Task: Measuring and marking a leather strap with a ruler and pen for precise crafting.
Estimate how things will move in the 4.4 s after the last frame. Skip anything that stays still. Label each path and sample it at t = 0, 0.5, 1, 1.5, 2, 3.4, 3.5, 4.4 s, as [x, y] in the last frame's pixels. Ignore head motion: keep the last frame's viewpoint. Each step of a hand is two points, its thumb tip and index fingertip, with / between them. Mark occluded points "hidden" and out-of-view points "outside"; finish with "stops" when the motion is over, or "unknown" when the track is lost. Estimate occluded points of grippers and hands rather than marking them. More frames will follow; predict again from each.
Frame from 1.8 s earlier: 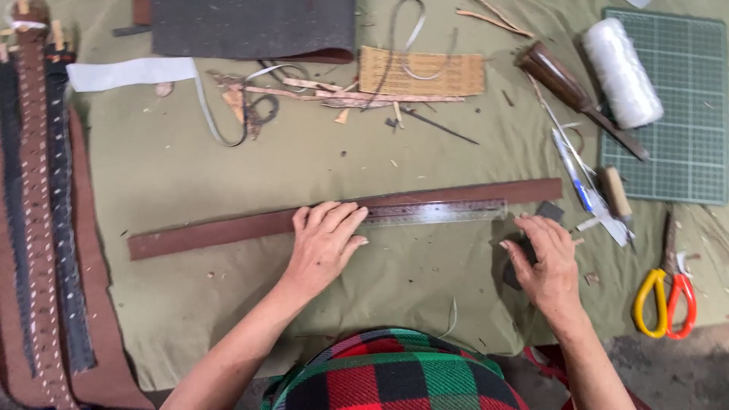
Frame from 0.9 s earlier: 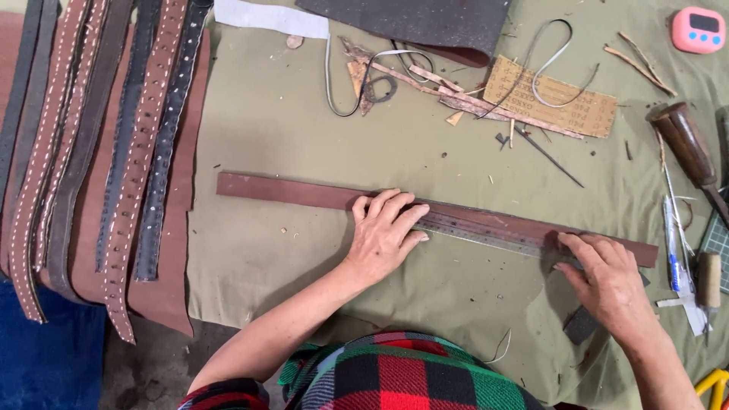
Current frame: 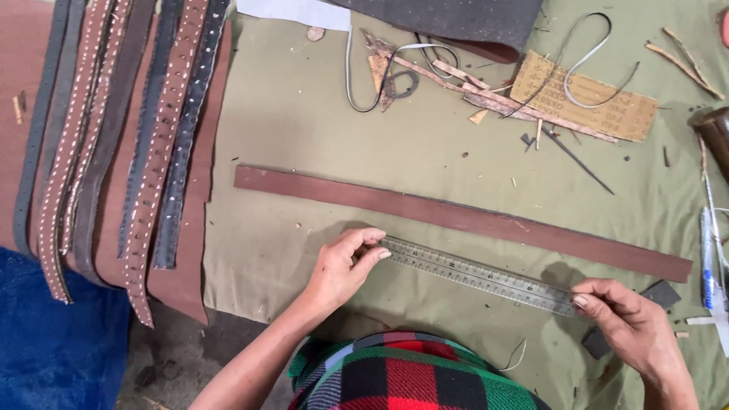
clear plastic ruler: [478, 277] [470, 267] [486, 246] [484, 231] [484, 229] [479, 224] stops
left hand: [383, 254]/[382, 237] [365, 236]/[368, 229] [390, 238]/[393, 223] [393, 236]/[396, 225] [400, 234]/[405, 219] [403, 234]/[406, 215] stops
right hand: [581, 302]/[576, 296] [549, 316]/[551, 275] [573, 292]/[582, 260] [565, 276]/[576, 245] [563, 274]/[573, 242] [559, 260]/[577, 233] stops

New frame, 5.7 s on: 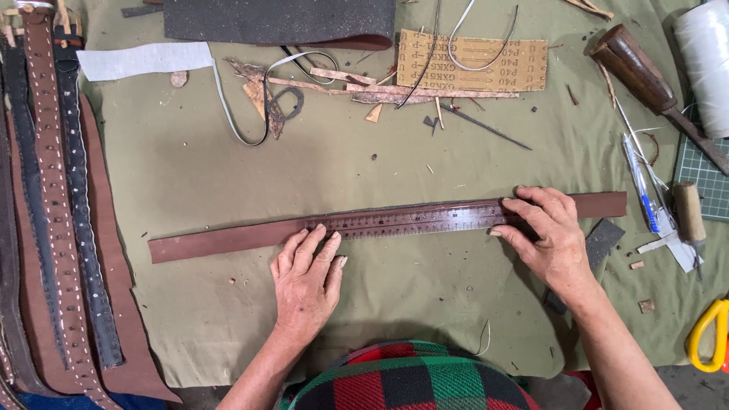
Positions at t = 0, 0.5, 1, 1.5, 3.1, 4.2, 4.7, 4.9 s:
blue and clear pen: [640, 184] [640, 184] [640, 184] [640, 184] [640, 184] hidden [443, 222] [387, 220]
left hand: [339, 257]/[338, 238] [345, 264]/[336, 236] [351, 263]/[341, 236] [372, 263]/[369, 227] [400, 263]/[403, 229] [397, 269]/[399, 233] stops
right hand: [494, 227]/[505, 202] [495, 230]/[506, 203] [496, 229]/[506, 203] [496, 228]/[507, 201] [518, 229]/[534, 197] unknown

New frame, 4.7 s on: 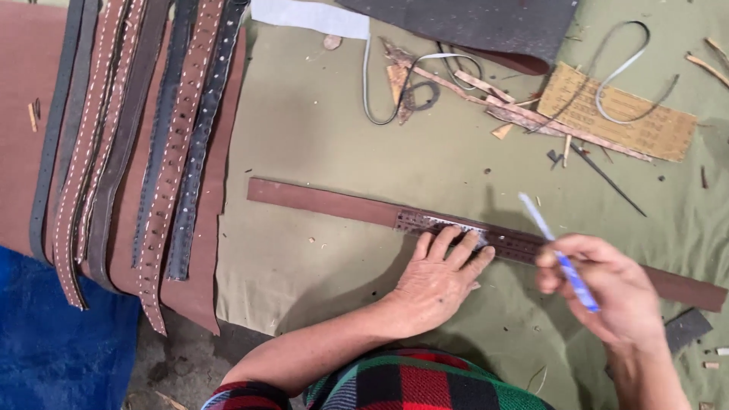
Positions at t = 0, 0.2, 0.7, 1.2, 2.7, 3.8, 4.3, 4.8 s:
blue and clear pen: [559, 255] [506, 234] [452, 212] [454, 209] [548, 227] [615, 245] [658, 254] [645, 281]
left hand: [476, 284]/[489, 249] [475, 286]/[489, 247] [471, 284]/[483, 257] [472, 281]/[485, 252] [477, 286]/[492, 252] [479, 282]/[495, 250] [477, 281]/[495, 252] [470, 264]/[481, 239]
right hand: [574, 272]/[557, 251] [499, 258]/[503, 233] [454, 213]/[444, 210] [455, 208]/[445, 212] [531, 218]/[529, 230] [598, 233]/[591, 247] [645, 242]/[624, 251] [605, 292]/[625, 256]

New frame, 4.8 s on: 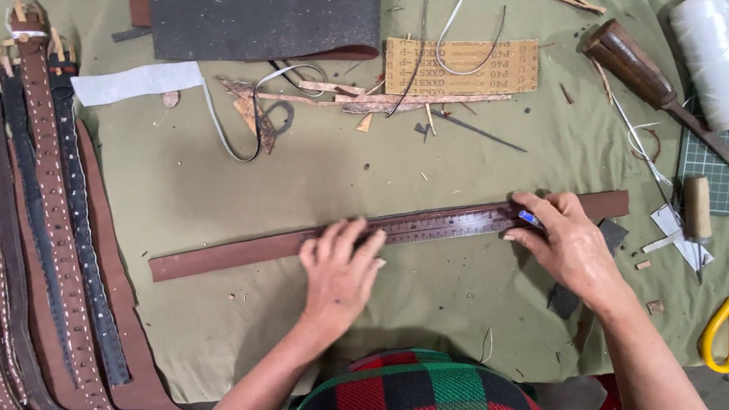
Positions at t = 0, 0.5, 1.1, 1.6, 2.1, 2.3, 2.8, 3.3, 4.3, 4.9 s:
clear plastic ruler: [421, 227] [426, 230] [439, 244] [492, 235] [507, 224] [507, 223] [506, 220] [512, 218] stops
blue and clear pen: [531, 220] [524, 238] [543, 249] [596, 242] [616, 230] [616, 229] [623, 225] [632, 223] [638, 220] [636, 217]
left hand: [380, 261]/[379, 234] [366, 253]/[368, 234] [374, 258]/[378, 250] [423, 247]/[420, 244] [437, 231]/[437, 236] [438, 233]/[437, 236] [443, 232]/[438, 234] [447, 232]/[439, 237] [447, 233]/[452, 229] [443, 235]/[453, 227]
right hand: [513, 238]/[518, 197] [520, 243]/[520, 207] [537, 255]/[537, 216] [586, 255]/[589, 211] [604, 241]/[607, 202] [606, 241]/[606, 202] [608, 235]/[611, 197] [612, 232]/[629, 199] stops

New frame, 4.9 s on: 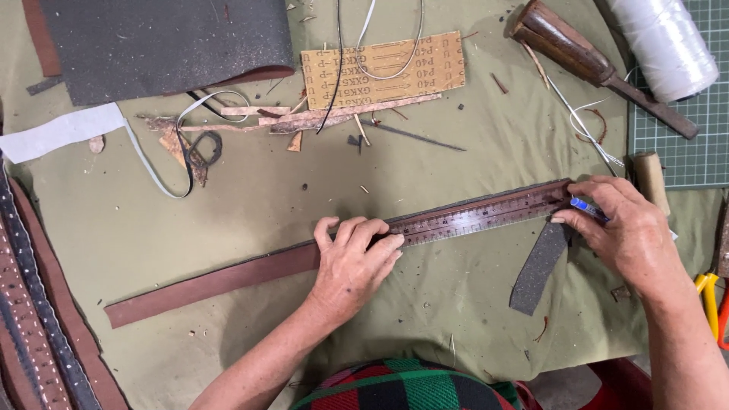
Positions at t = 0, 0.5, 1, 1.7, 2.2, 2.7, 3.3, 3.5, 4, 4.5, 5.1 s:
blue and clear pen: [584, 206] [584, 206] [584, 205] [583, 204] [630, 212] [468, 207] [444, 206] [442, 209] [487, 195] [530, 186] [576, 177]
left hand: [392, 248]/[396, 240] [386, 257]/[406, 245] [384, 255]/[404, 246] [408, 277]/[422, 241] [406, 285]/[425, 238] [410, 286]/[425, 239] [411, 285]/[423, 238] [412, 283]/[424, 238] [407, 282]/[425, 240] [410, 271]/[425, 241] [415, 267]/[427, 242]
right hand: [558, 221]/[571, 188] [556, 223]/[569, 188] [555, 223]/[568, 187] [554, 221]/[569, 188] [582, 207]/[580, 206] [456, 202]/[461, 206] [426, 204]/[438, 213] [422, 204]/[437, 211] [463, 187]/[481, 199] [506, 176]/[528, 200] [549, 166]/[569, 190]

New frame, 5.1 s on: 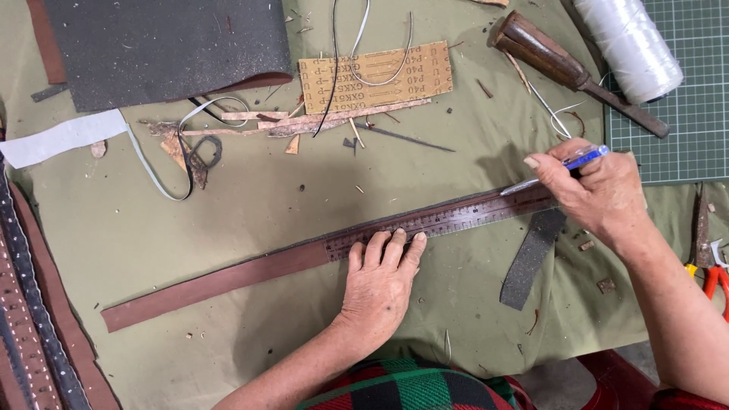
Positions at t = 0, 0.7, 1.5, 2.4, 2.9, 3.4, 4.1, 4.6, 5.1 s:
clear plastic ruler: [445, 221] [445, 221] [442, 225] [435, 258] [435, 263] [464, 263] [533, 233] [510, 242] [502, 251]
blue and clear pen: [556, 171] [605, 154] [578, 215] [511, 255] [513, 268] [538, 260] [572, 199] [564, 216] [561, 219]
left hand: [408, 263]/[418, 237] [409, 262]/[420, 237] [270, 407]/[274, 401] unknown
right hand: [531, 161]/[550, 184] [581, 140]/[598, 164] [559, 220]/[560, 203] [514, 267]/[521, 259] [497, 280]/[502, 258] [529, 275]/[531, 249] [555, 208]/[556, 211] [537, 225]/[566, 205] [527, 228]/[558, 210]

